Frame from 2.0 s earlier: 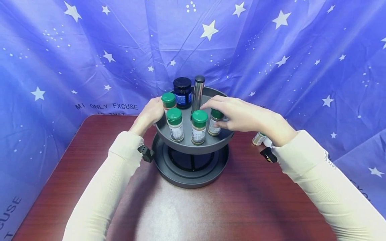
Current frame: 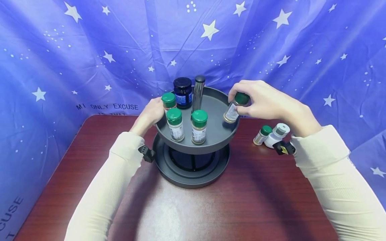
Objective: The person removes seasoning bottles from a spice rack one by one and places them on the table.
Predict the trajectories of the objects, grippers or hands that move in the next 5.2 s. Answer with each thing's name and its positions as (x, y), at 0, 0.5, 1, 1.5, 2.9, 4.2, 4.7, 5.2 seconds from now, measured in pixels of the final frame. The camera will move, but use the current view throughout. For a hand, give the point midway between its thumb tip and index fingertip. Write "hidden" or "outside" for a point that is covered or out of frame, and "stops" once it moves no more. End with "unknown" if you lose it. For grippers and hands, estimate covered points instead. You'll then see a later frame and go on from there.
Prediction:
green-capped seasoning bottle: (236, 108) (242, 103) (256, 100) (263, 102) (275, 111) (276, 130) (273, 134) (269, 138)
right hand: (240, 103) (247, 98) (259, 96) (265, 100) (278, 109) (282, 128) (280, 133) (276, 137)

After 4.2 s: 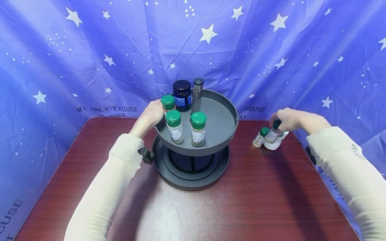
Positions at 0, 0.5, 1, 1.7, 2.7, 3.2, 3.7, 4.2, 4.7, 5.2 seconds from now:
green-capped seasoning bottle: (274, 131) (271, 135) (268, 140) (265, 141) (264, 145) stops
right hand: (281, 130) (279, 134) (275, 138) (271, 140) (269, 141) (269, 138) (270, 138) (272, 133) (271, 127) (269, 113)

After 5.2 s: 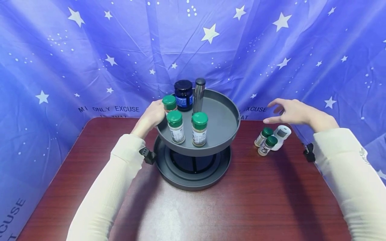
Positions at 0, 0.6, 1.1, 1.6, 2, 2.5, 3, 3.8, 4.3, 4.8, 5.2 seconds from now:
green-capped seasoning bottle: (200, 129) (200, 129) (200, 129) (200, 129) (200, 129) (200, 129) (200, 129) (198, 131) (197, 132) (206, 121) (224, 109)
right hand: (271, 114) (273, 98) (267, 90) (254, 97) (238, 102) (221, 114) (208, 122) (199, 126) (197, 129) (207, 119) (226, 106)

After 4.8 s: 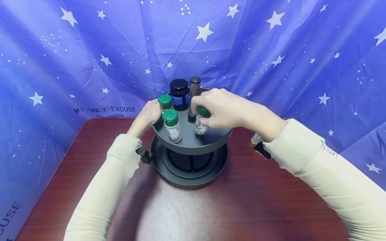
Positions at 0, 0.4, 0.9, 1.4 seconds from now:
green-capped seasoning bottle: (202, 120) (219, 107) (237, 98) (249, 98)
right hand: (202, 117) (220, 104) (239, 94) (253, 95)

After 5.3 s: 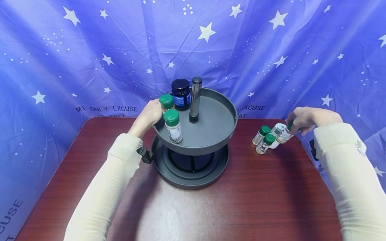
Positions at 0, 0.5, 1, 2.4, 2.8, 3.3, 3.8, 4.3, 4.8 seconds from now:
green-capped seasoning bottle: (288, 132) (285, 136) (281, 140) (275, 147) stops
right hand: (296, 129) (293, 134) (291, 139) (281, 145) (282, 145) unknown

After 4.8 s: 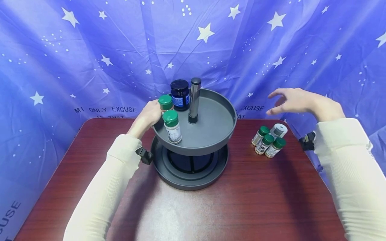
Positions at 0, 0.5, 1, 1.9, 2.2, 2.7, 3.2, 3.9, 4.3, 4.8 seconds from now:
right hand: (272, 105) (259, 96) (238, 100) (199, 121) (188, 121) (177, 125) (177, 128) (169, 125) (169, 127) (171, 130)

